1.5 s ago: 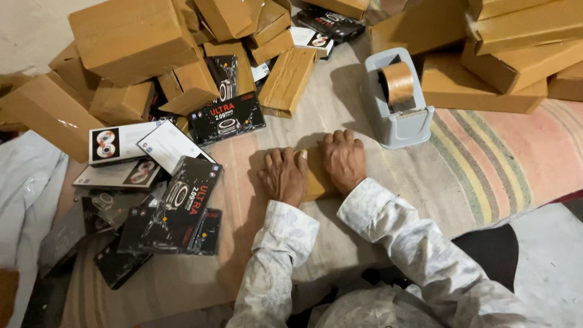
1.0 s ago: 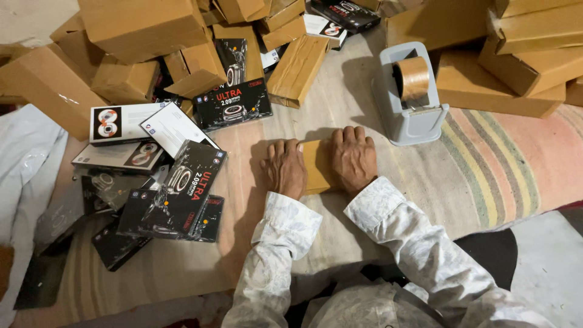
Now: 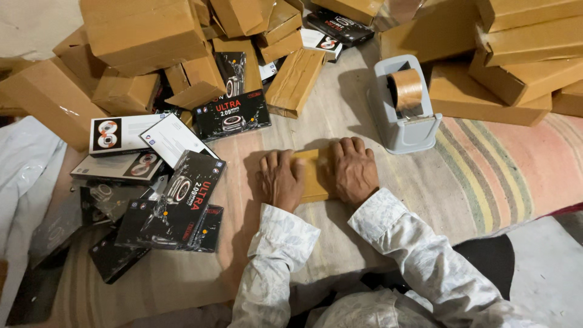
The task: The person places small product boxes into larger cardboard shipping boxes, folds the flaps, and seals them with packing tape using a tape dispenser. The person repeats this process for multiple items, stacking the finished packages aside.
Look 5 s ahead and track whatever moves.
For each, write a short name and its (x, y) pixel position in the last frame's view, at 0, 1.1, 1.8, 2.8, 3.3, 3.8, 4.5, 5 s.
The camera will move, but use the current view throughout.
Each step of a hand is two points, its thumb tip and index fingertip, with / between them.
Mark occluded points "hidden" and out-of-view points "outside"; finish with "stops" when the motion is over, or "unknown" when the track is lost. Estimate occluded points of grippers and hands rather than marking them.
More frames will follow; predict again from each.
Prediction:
sealed brown cardboard box: (315, 175) (355, 223) outside (542, 48) outside outside outside hidden
left hand: (301, 163)/(291, 153) (327, 201)/(328, 186) (336, 205)/(323, 190) (335, 206)/(324, 189) (334, 203)/(322, 187) (334, 202)/(323, 185) (334, 201)/(322, 185) (329, 208)/(319, 195)
right hand: (331, 162)/(335, 146) (365, 233)/(366, 201) (541, 10)/outside (457, 104)/(488, 65) (555, 76)/outside (554, 89)/outside (541, 111)/outside (356, 193)/(354, 166)

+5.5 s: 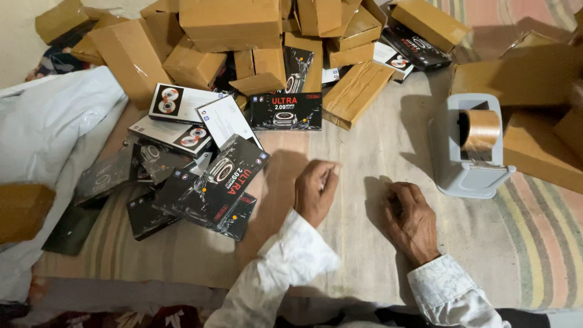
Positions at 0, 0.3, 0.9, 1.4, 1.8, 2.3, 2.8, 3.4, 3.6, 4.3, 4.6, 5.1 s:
brown cardboard box with foam lining: (321, 16) (321, 16) (321, 16) (297, 1) (300, 37) (355, 196) (353, 191) (361, 191) (369, 195) (364, 197) (360, 199) (372, 218)
black ULTRA smartwatch box: (227, 173) (227, 173) (227, 173) (227, 173) (227, 173) (227, 173) (227, 173) (227, 173) (227, 173) (227, 173) (229, 175) (357, 178)
left hand: (336, 171)/(337, 166) (341, 158)/(341, 156) (337, 106)/(333, 97) (326, 18)/outside (270, 22)/(269, 6) (308, 180)/(306, 163) (294, 195)/(297, 175) (326, 204)/(330, 183) (337, 213)/(342, 185) (290, 198)/(286, 180) (251, 203)/(216, 163) (334, 222)/(335, 152)
right hand: (387, 201)/(390, 184) (387, 199)/(390, 187) (386, 197)/(388, 191) (378, 229)/(379, 218) (376, 233)/(378, 223) (447, 189)/(436, 181) (448, 190)/(435, 180) (383, 191)/(388, 182) (410, 189)/(410, 181) (426, 211)/(433, 191) (408, 220)/(428, 186) (411, 219)/(429, 181)

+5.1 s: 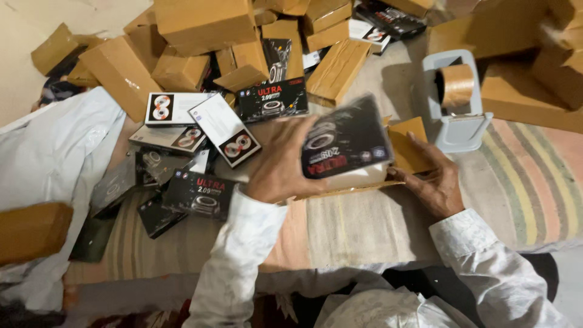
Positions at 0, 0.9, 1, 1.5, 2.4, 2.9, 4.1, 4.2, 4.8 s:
brown cardboard box with foam lining: (360, 178) (347, 156) (345, 156) (347, 156) (345, 156) (343, 156) (351, 156) (349, 160) (379, 151)
black ULTRA smartwatch box: (339, 141) (347, 145) (345, 148) (358, 144) (350, 152) (336, 151) hidden hidden hidden
left hand: (322, 185)/(311, 118) (340, 197)/(333, 161) (335, 198)/(326, 162) (353, 186)/(343, 143) (352, 196)/(342, 160) (343, 187)/(317, 165) (343, 167)/(321, 140) (345, 172)/(321, 144) (377, 133)/(373, 117)
right hand: (397, 173)/(409, 135) (400, 171)/(401, 142) (400, 171)/(399, 146) (401, 167)/(393, 151) (395, 157)/(389, 143) (389, 174)/(382, 173) (377, 144)/(386, 116) (372, 147)/(374, 128) (395, 192)/(420, 157)

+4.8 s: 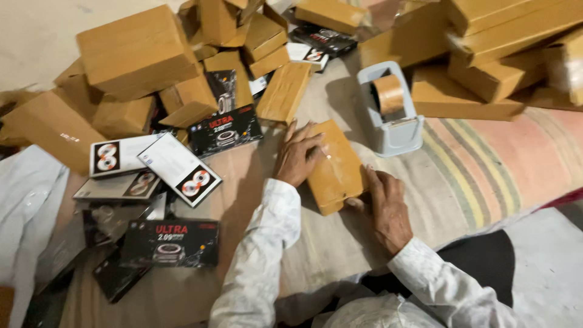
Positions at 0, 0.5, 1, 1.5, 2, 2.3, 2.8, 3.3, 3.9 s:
brown cardboard box with foam lining: (332, 166) (322, 148) (320, 152) (317, 152) (315, 154) (316, 152) (315, 152) (313, 150) (331, 177)
strip of clear packing tape: hidden hidden hidden (396, 124) (399, 131) (398, 136) (396, 151) (390, 154) (346, 176)
left hand: (328, 149)/(323, 133) (361, 180)/(326, 140) (380, 155)/(346, 127) (374, 148)/(342, 127) (362, 154)/(342, 131) (376, 146)/(343, 131) (382, 143)/(342, 131) (371, 142)/(342, 124) (326, 149)/(307, 127)
right hand: (351, 203)/(368, 168) (399, 140)/(404, 122) (390, 108)/(411, 93) (408, 125)/(425, 105) (411, 133)/(423, 123) (408, 141)/(418, 131) (401, 144)/(403, 147) (402, 165)/(404, 145) (359, 183)/(364, 133)

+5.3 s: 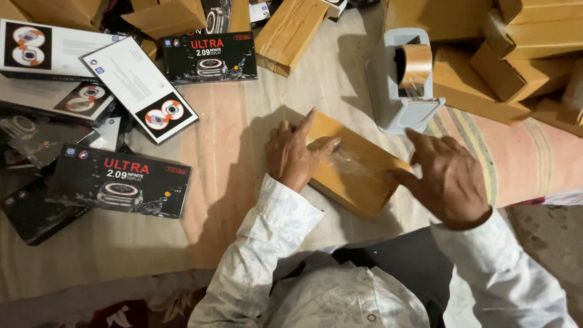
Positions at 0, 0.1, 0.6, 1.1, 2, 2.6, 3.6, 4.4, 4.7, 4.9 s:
brown cardboard box with foam lining: (351, 164) (346, 165) (353, 159) (354, 163) (351, 164) (351, 162) (356, 176) (343, 173) (340, 168) (341, 166)
left hand: (336, 143)/(313, 109) (333, 141)/(313, 109) (301, 129)/(301, 122) (305, 133)/(305, 121) (378, 185)/(361, 129) (383, 157)/(375, 120) (328, 194)/(323, 138) (302, 148)/(298, 130) (328, 150)/(323, 133) (339, 140)/(327, 138)
right hand: (387, 175)/(404, 135) (357, 185)/(360, 155) (302, 202)/(314, 132) (322, 214)/(341, 148) (369, 219)/(390, 195) (364, 212)/(392, 196) (399, 216)/(418, 184) (313, 164)/(321, 132) (344, 150)/(357, 137) (346, 140)/(356, 141)

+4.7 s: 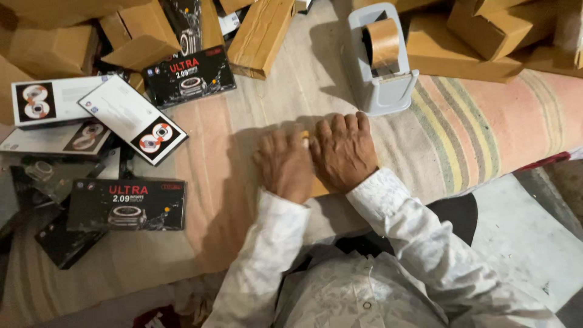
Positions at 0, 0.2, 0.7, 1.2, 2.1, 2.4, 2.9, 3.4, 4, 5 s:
brown cardboard box with foam lining: (315, 160) (318, 158) (320, 162) (322, 163) (315, 166) (314, 164) (318, 162) (321, 159) (320, 176) outside
left hand: (300, 146)/(294, 131) (310, 134)/(301, 134) (296, 125)/(288, 134) (290, 129)/(286, 135) (326, 201)/(298, 145) (328, 200)/(320, 151) (323, 204)/(306, 131) (308, 201)/(296, 133) (296, 198)/(265, 156) (293, 164)/(290, 155)
right hand: (313, 142)/(324, 127) (317, 132)/(328, 132) (342, 161)/(345, 130) (307, 212)/(311, 165) (329, 200)/(344, 124) (360, 164)/(357, 129) (361, 173)/(353, 133) (364, 190)/(363, 151) (371, 200)/(383, 154) outside

